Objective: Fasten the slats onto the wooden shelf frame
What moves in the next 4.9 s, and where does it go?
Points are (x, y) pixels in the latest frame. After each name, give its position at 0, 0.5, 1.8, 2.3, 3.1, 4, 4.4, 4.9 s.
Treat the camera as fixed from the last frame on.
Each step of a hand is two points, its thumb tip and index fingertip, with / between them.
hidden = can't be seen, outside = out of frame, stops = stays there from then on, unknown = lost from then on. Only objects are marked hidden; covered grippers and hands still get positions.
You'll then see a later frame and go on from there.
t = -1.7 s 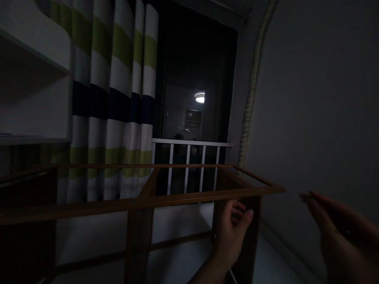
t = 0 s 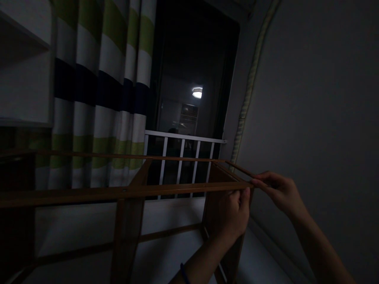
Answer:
left hand: (246, 188)/(251, 196) (266, 214)/(260, 201) (249, 185)/(245, 183) (251, 188)/(245, 182) (254, 185)/(247, 190) stops

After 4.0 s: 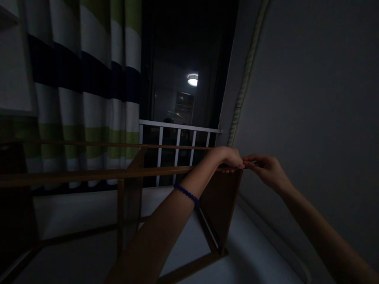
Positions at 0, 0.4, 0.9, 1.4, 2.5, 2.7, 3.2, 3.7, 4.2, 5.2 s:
left hand: (244, 169)/(238, 174) (243, 170)/(238, 174) (243, 170)/(237, 175) (243, 171)/(238, 174) (245, 172)/(241, 176) (245, 172)/(241, 175) (245, 173)/(242, 164) (242, 175)/(243, 167) stops
right hand: (243, 163)/(242, 163) (243, 164)/(242, 163) (243, 165)/(242, 164) (243, 165)/(242, 164) (247, 166)/(246, 166) (246, 166)/(245, 166) (247, 165)/(244, 166) (246, 164)/(245, 164) (245, 164)/(245, 163) (252, 140)/(249, 159)

